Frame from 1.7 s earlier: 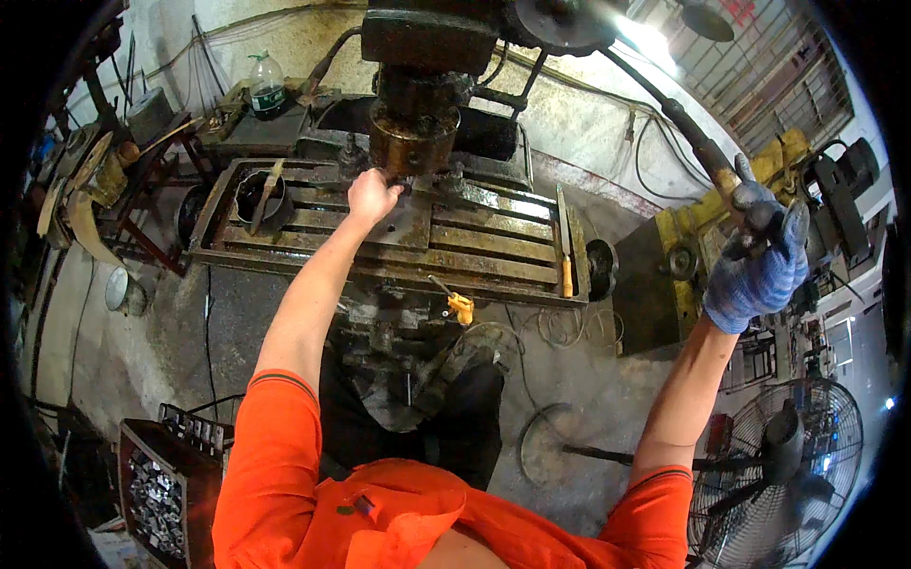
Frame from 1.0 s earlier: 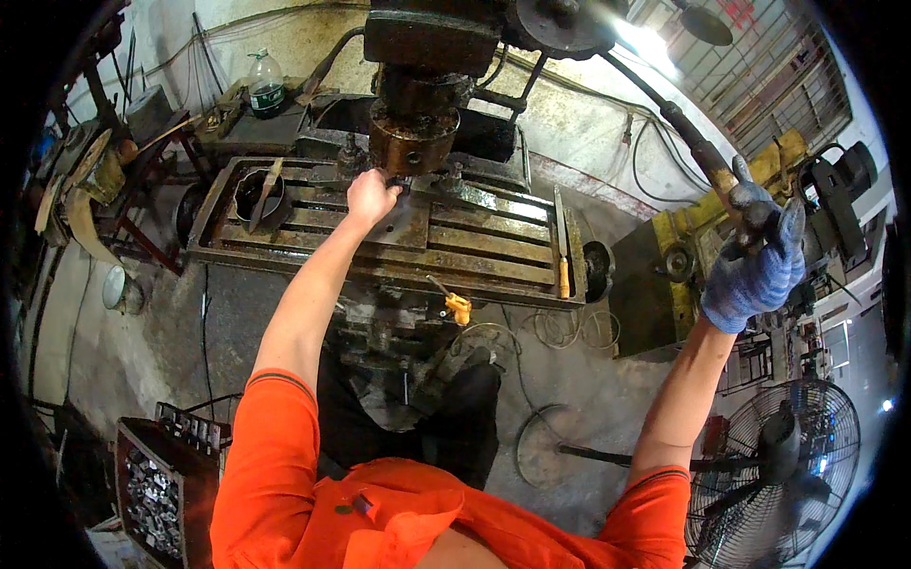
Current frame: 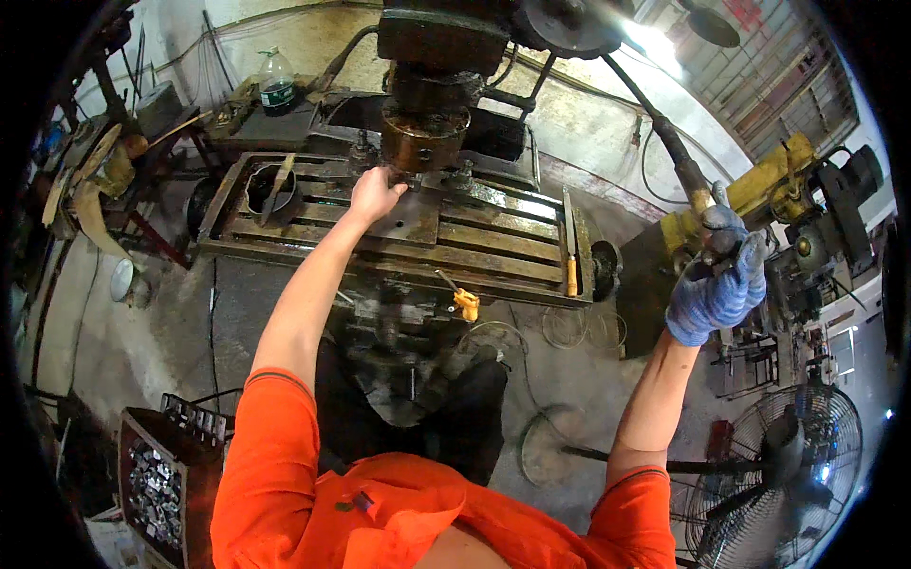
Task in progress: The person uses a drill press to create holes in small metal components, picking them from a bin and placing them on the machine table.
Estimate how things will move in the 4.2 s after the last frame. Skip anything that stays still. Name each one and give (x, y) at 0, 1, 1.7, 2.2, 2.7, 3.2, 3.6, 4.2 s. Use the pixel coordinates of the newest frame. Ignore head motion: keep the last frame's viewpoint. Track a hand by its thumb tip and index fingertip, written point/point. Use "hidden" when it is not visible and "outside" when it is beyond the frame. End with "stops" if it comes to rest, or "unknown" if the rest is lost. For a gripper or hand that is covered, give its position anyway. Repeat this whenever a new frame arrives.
drill press feed lever: (680, 159) (691, 162) (692, 166) (691, 161) (679, 156) (668, 159) (661, 165) (652, 171)
wooden-handled oil brush: (278, 188) (267, 192) (242, 218) (305, 203) (391, 193) (366, 199) (275, 175) (286, 186)
left hand: (408, 190)/(399, 180) (258, 203)/(257, 199) (225, 233)/(227, 224) (275, 210)/(284, 213) (379, 193)/(379, 194) (345, 206)/(345, 204) (261, 194)/(259, 188) (280, 216)/(273, 205)
right hand: (753, 248)/(723, 231) (763, 241)/(739, 216) (764, 240)/(737, 213) (763, 244)/(733, 226) (751, 251)/(721, 241) (739, 263)/(707, 248) (715, 267)/(685, 262) (697, 272)/(669, 266)

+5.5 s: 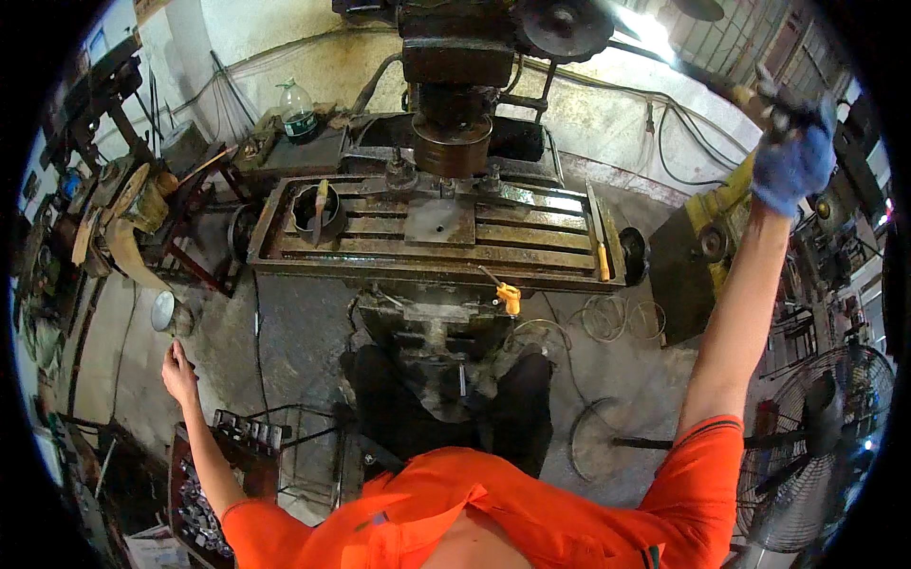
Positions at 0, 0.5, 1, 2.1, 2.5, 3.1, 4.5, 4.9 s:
drill press feed lever: (719, 85) (725, 38) stops
yellow air blow gun: (507, 296) (507, 296) (523, 283) (459, 214) (511, 225) (448, 352) (506, 297) (506, 297)
small metal block: hidden hidden hidden hidden (196, 458) (258, 332) (437, 214) (445, 211)
left hand: (176, 340)/(176, 342) (165, 432)/(167, 441) (208, 467)/(196, 462) (210, 462)/(204, 454) (198, 455)/(194, 449) (245, 339)/(247, 319) (438, 227)/(438, 212) (448, 220)/(441, 207)
right hand: (792, 107)/(786, 96) (586, 268)/(581, 272) (508, 296)/(517, 288) (468, 234)/(478, 233) (516, 246)/(537, 250) (455, 381)/(476, 365) (520, 308)/(524, 303) (526, 328)/(532, 318)

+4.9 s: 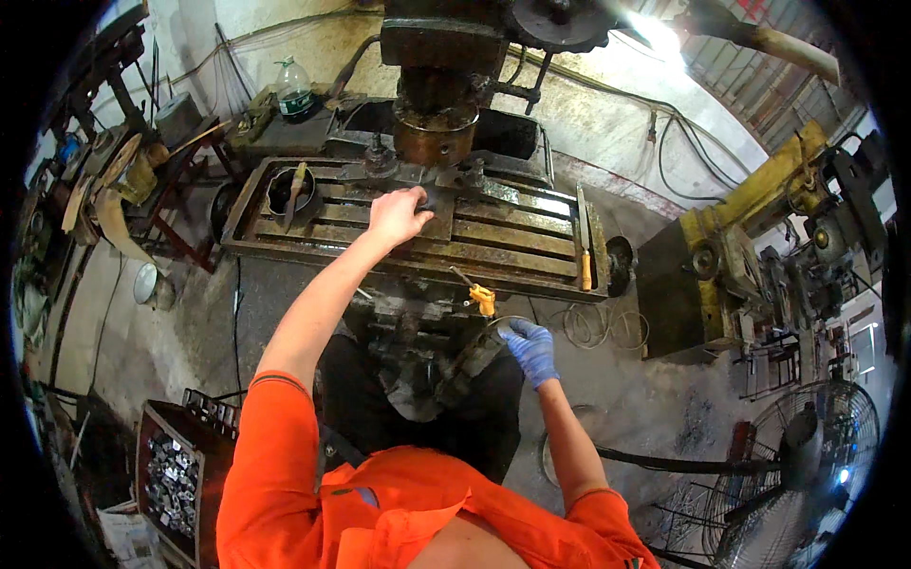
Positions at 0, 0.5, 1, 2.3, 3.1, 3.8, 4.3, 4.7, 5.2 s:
drill press feed lever: (754, 36) (754, 36) (754, 36) (685, 123) (679, 136) (672, 141) (659, 145) (652, 161) (647, 158)
small metal block: (426, 203) (416, 204) (424, 182) stops
left hand: (428, 213)/(422, 198) (414, 212)/(417, 198) (426, 191)/(425, 182) (425, 190)/(416, 177) (421, 189)/(409, 184) (417, 189)/(412, 176) (329, 262)/(332, 250) (292, 283)/(294, 271) (238, 291)/(239, 280)
right hand: (500, 333)/(509, 322) (517, 343)/(521, 339) (539, 349)/(539, 344) (770, 214)/(750, 181) (742, 206)/(733, 191) (754, 224)/(724, 206) (726, 238)/(701, 219) (711, 243)/(684, 231) (701, 242)/(683, 217)

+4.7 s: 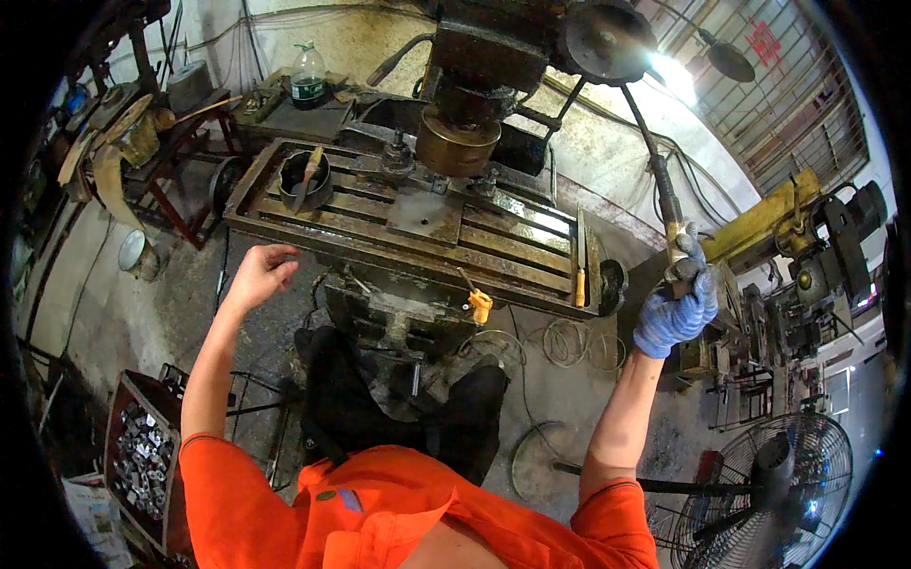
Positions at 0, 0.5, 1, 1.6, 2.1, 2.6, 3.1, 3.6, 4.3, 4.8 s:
drill press feed lever: (665, 192) (659, 188) (686, 191) (745, 203) (770, 143) (766, 110) stops
yellow air blow gun: (480, 304) (480, 304) (480, 304) (480, 304) (480, 304) (480, 304) (502, 293) (337, 347) (440, 285) (466, 231)
small metal block: hidden hidden hidden hidden hidden (151, 334) (217, 302) (252, 299) (273, 303) (312, 285)
left hand: (295, 266)/(298, 254) (238, 267)/(240, 256) (128, 381)/(124, 375) (152, 415)/(145, 406) (136, 415)/(125, 398) (143, 339)/(145, 326) (200, 293)/(206, 294) (241, 288)/(247, 290) (273, 284)/(269, 295) (308, 265)/(306, 270)
right hand: (706, 270)/(683, 257) (697, 269)/(682, 245) (705, 250)/(730, 249) (767, 233)/(775, 213) (812, 223)/(821, 203) (503, 315)/(500, 312) (485, 310)/(499, 292) (350, 368)/(381, 356) (436, 316)/(462, 318) (465, 252)/(478, 256)

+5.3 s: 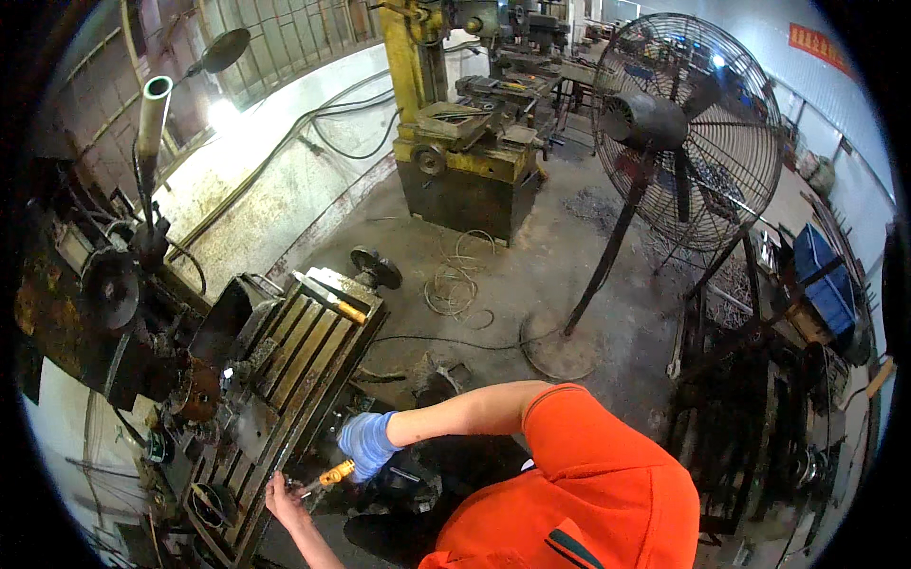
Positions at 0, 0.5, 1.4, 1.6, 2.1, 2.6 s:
drill press feed lever: (149, 135) (149, 135) (149, 135) (149, 135) (149, 135) (178, 205)
yellow air blow gun: (335, 474) (278, 414) (341, 405) stops
small metal block: (290, 488) (230, 438) (249, 422) (244, 410) (238, 407) (238, 404)
left hand: (274, 473)/(280, 480) (240, 432)/(230, 435) (256, 426)/(248, 421) (252, 417)/(245, 411) (245, 408)/(231, 407) (247, 406)/(233, 403)
right hand: (363, 479)/(367, 455) (300, 421)/(311, 404) (352, 408)/(354, 396) (369, 410)/(368, 400) (325, 220)/(317, 203) (232, 113)/(222, 131)

